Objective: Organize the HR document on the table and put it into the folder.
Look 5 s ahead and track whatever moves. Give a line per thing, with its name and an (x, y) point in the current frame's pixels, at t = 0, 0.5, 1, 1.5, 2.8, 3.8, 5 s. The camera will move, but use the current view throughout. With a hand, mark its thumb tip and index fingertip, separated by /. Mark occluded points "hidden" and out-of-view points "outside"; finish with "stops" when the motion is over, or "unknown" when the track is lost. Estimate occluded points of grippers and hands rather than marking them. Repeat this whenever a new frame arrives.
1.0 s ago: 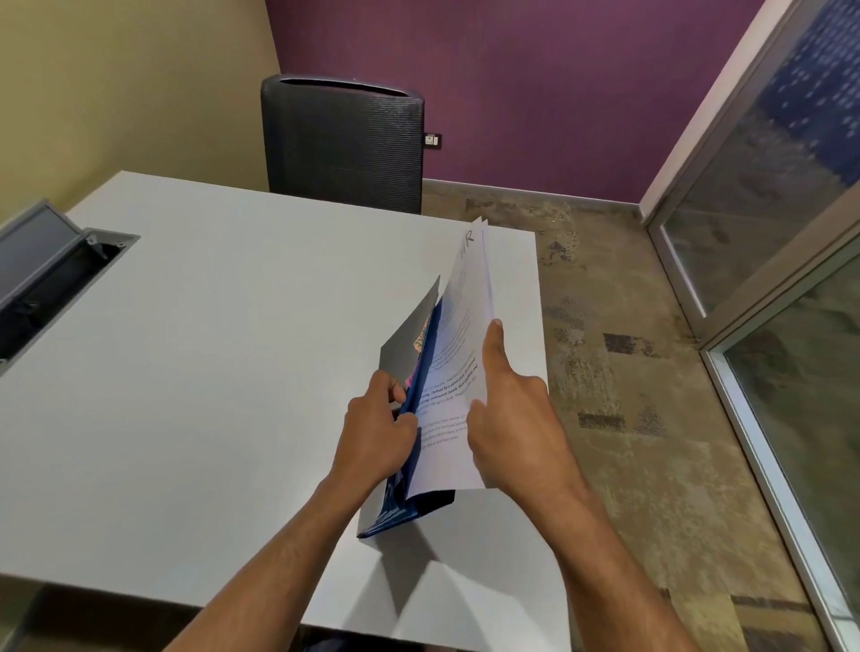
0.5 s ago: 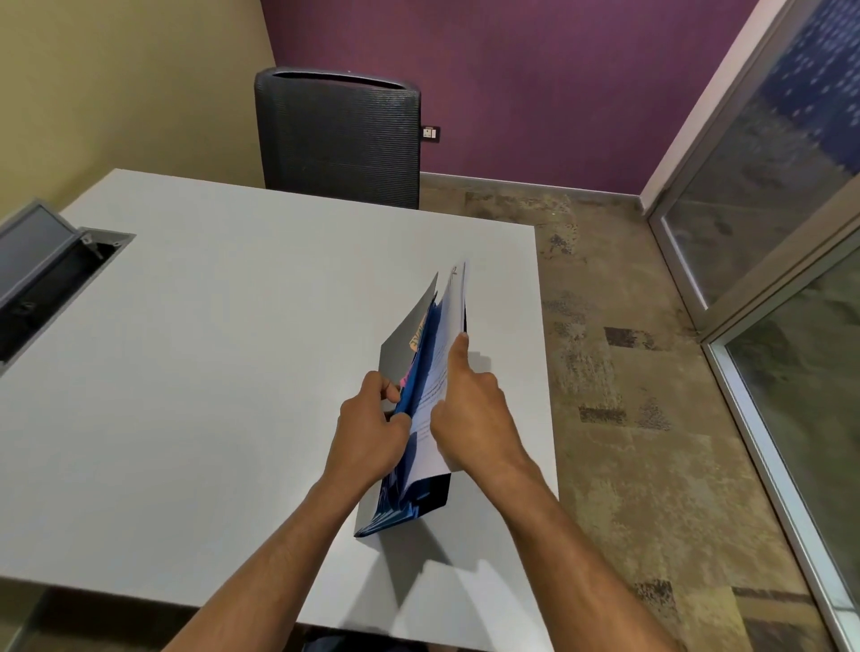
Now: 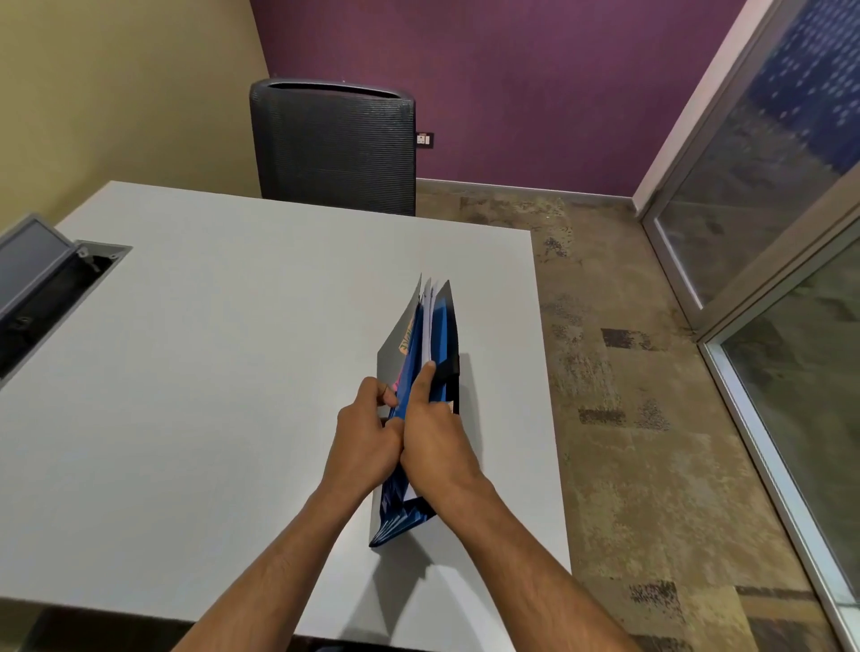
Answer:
stack of white printed papers: (426, 360) (416, 362) (405, 350) (387, 350) (377, 383) hidden hidden
black expanding folder with blue pockets: (415, 407) (411, 407) (399, 403) (390, 406) (378, 403) (448, 432) (452, 447)
left hand: (400, 411)/(396, 405) (387, 414)/(388, 404) (372, 424)/(392, 377) (372, 416)/(385, 399) (348, 426)/(351, 370) (498, 463)/(498, 408) (486, 492)/(478, 457)
right hand: (406, 419)/(429, 353) (402, 420)/(423, 360) (392, 395)/(408, 342) (377, 379)/(395, 339) (366, 381)/(393, 358) (532, 404)/(521, 390) (501, 468)/(505, 436)

